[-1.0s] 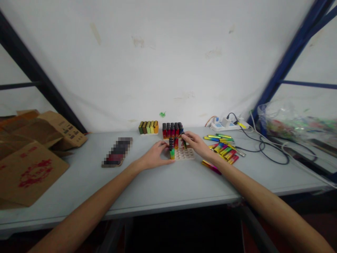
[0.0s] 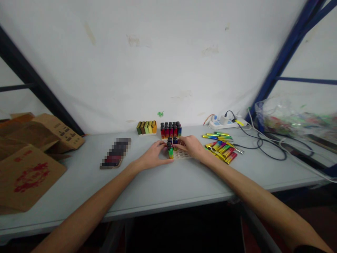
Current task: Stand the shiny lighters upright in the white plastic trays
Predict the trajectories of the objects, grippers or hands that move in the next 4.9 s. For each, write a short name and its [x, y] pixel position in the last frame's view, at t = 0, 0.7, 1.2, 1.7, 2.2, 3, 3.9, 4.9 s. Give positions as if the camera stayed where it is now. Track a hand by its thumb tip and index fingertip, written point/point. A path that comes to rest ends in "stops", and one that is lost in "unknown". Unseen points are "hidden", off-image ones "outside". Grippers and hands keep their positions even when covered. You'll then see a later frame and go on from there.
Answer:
blue and gold lighter: [208, 137] [203, 133] [194, 134] [187, 140] [190, 137] [176, 145] stops
right hand: [173, 145]/[178, 146] [206, 136]/[204, 135] [191, 129]/[191, 134] [185, 133]/[184, 140] [188, 133]/[191, 141] [177, 142]/[181, 145] [220, 134]/[220, 132] [209, 138]/[209, 138]

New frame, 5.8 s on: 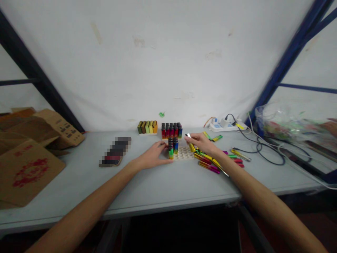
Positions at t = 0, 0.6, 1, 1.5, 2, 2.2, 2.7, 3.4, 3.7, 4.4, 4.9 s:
silver and gold lighter: [191, 143] [191, 135] [190, 136] [182, 147] [176, 149] stops
red and gold lighter: hidden hidden hidden hidden hidden hidden [203, 138] [199, 133] [195, 131] [191, 139] [185, 138]
right hand: [185, 139]/[190, 145] [188, 133]/[195, 142] [185, 136]/[190, 143] [178, 145]/[184, 149] [175, 151]/[177, 151] [175, 152]/[178, 152] [203, 141]/[199, 140] [197, 137]/[196, 134] [194, 134]/[192, 131] [189, 138]/[189, 140] [185, 138]/[187, 146]

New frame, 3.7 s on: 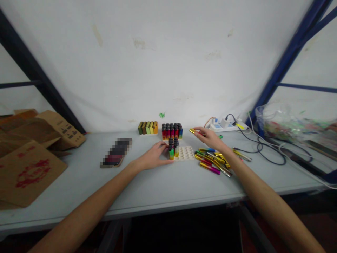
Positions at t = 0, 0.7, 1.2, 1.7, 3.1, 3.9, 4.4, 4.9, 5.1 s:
white plastic tray: [183, 153] [183, 153] [183, 153] [183, 153] [183, 153] [181, 154] [180, 155] [178, 158] [178, 158]
red and gold lighter: [195, 131] [192, 139] [185, 138] [193, 140] [178, 151] [177, 153] [173, 153] [168, 154] [169, 154]
green and gold lighter: [202, 139] [202, 139] [202, 139] [202, 139] [202, 139] [202, 138] [192, 135] [189, 139] [189, 139]
right hand: [194, 134]/[192, 131] [189, 139]/[189, 140] [185, 138]/[188, 146] [185, 139]/[194, 145] [177, 153]/[180, 153] [202, 139]/[203, 139] [189, 135]/[192, 138] [184, 139]/[188, 144] [182, 140]/[187, 145]

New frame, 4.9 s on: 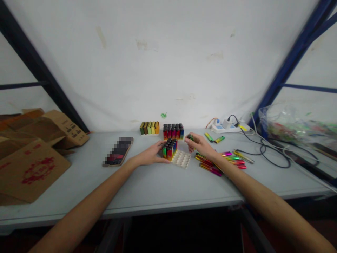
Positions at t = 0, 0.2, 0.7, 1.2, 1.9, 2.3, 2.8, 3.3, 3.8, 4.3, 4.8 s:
green and gold lighter: [190, 139] [190, 139] [193, 141] [186, 144] [182, 146] stops
blue and gold lighter: [210, 151] [210, 151] [210, 151] [210, 151] [210, 151] [210, 151] [209, 151] [208, 151] [200, 135] [189, 144] [191, 142]
right hand: [185, 140]/[189, 145] [184, 140]/[189, 145] [186, 139]/[192, 146] [181, 141]/[189, 147] [176, 148]/[183, 150] [179, 150]/[185, 153] [186, 146]/[187, 144] [207, 150]/[207, 148] [197, 135]/[197, 135] [186, 143]/[187, 149] [184, 139]/[193, 148]

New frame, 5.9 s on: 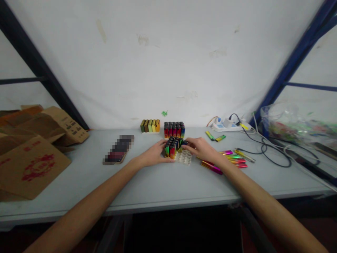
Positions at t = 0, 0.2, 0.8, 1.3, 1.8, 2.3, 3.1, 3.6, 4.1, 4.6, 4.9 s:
silver and gold lighter: hidden hidden hidden [216, 153] [212, 149] [200, 134] [195, 136] [188, 144] [181, 149] stops
right hand: [182, 146]/[187, 150] [181, 146]/[185, 149] [194, 144]/[196, 146] [212, 156]/[214, 153] [208, 151]/[211, 152] [199, 131]/[198, 130] [191, 135]/[198, 142] [184, 140]/[189, 145] [179, 146]/[185, 150] [177, 149]/[183, 152] [189, 144]/[194, 149]

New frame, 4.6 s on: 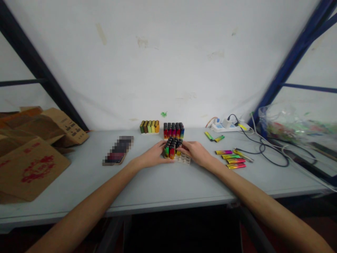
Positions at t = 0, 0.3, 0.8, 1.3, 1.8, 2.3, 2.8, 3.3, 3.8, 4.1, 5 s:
magenta and gold lighter: [224, 152] [223, 152] [223, 152] [204, 135] [189, 141] [193, 139] [195, 137] [193, 142] [190, 145] [181, 150] [178, 151]
right hand: [177, 149]/[182, 153] [188, 145]/[193, 149] [223, 156]/[221, 152] [201, 137]/[201, 137] [187, 142]/[183, 141] [188, 139]/[196, 143] [189, 137]/[194, 144] [188, 142]/[195, 148] [185, 142]/[191, 147] [181, 148]/[187, 152] [208, 135]/[207, 133]

